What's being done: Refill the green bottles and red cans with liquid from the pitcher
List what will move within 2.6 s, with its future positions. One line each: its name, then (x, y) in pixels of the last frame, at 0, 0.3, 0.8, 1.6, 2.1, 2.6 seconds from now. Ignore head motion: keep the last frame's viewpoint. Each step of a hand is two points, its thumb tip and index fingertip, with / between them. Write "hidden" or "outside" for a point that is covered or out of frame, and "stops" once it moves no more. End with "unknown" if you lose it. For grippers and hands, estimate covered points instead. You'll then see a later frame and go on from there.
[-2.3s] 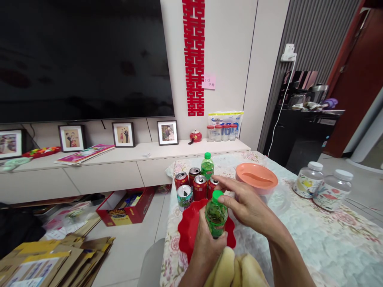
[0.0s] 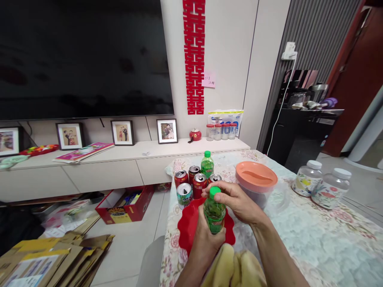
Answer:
green plastic bottle: (214, 213) (213, 208) (221, 221) (216, 219) (215, 220) (211, 212)
left hand: (221, 225)/(213, 206) (220, 221)/(209, 203) (229, 239)/(224, 215) (223, 235)/(218, 213) (222, 238)/(217, 216) (218, 227)/(211, 207)
right hand: (212, 195)/(206, 194) (206, 189)/(205, 187) (225, 189)/(212, 190) (218, 187)/(209, 189) (222, 183)/(207, 185) (212, 182)/(206, 181)

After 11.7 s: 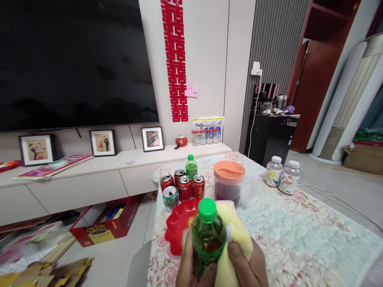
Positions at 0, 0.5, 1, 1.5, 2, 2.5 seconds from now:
green plastic bottle: hidden hidden (175, 225) (196, 232) (215, 248) (183, 229)
yellow cloth: (232, 241) (220, 250) (206, 259) (219, 248) (238, 240) (209, 252)

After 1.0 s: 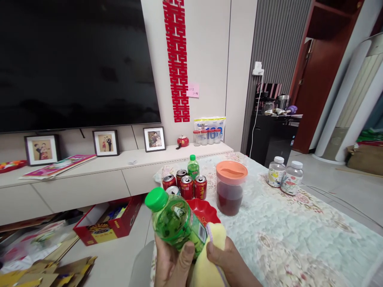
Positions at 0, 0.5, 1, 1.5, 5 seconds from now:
green plastic bottle: (179, 225) (199, 232) (218, 248) (186, 228) (180, 230)
yellow cloth: (209, 259) (223, 248) (243, 240) (212, 252) (210, 265)
left hand: (186, 233)/(169, 215) (204, 240)/(188, 219) (224, 264)/(207, 221) (187, 238)/(176, 218) (185, 241)/(169, 216)
right hand: (209, 245)/(189, 233) (212, 236)/(207, 217) (239, 253)/(225, 220) (209, 239)/(201, 219) (212, 237)/(192, 238)

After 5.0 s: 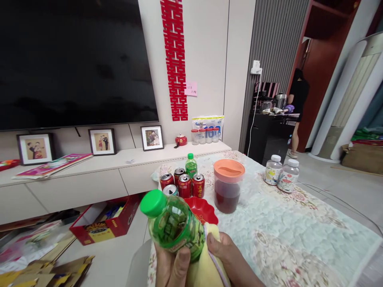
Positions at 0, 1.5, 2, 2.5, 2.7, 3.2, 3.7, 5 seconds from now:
green plastic bottle: (177, 228) hidden hidden (185, 222) (184, 218) (211, 230) (210, 231) (178, 220)
yellow cloth: (206, 261) (207, 258) (214, 256) (212, 258) (212, 254) (228, 250) (228, 249) (206, 261)
right hand: (208, 234)/(189, 236) (204, 254)/(200, 215) (212, 226)/(194, 228) (208, 236)/(195, 224) (207, 230)/(201, 226) (223, 230)/(221, 207) (226, 235)/(220, 206) (199, 246)/(188, 238)

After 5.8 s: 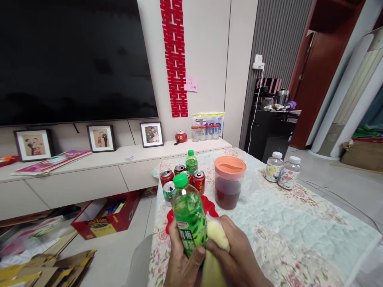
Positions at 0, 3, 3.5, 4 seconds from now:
green plastic bottle: (190, 218) (187, 213) (212, 224) (189, 216)
yellow cloth: (214, 250) hidden (229, 246) hidden
left hand: (197, 239)/(184, 213) (183, 221)/(174, 205) (211, 241)/(200, 216) (190, 231)/(179, 213)

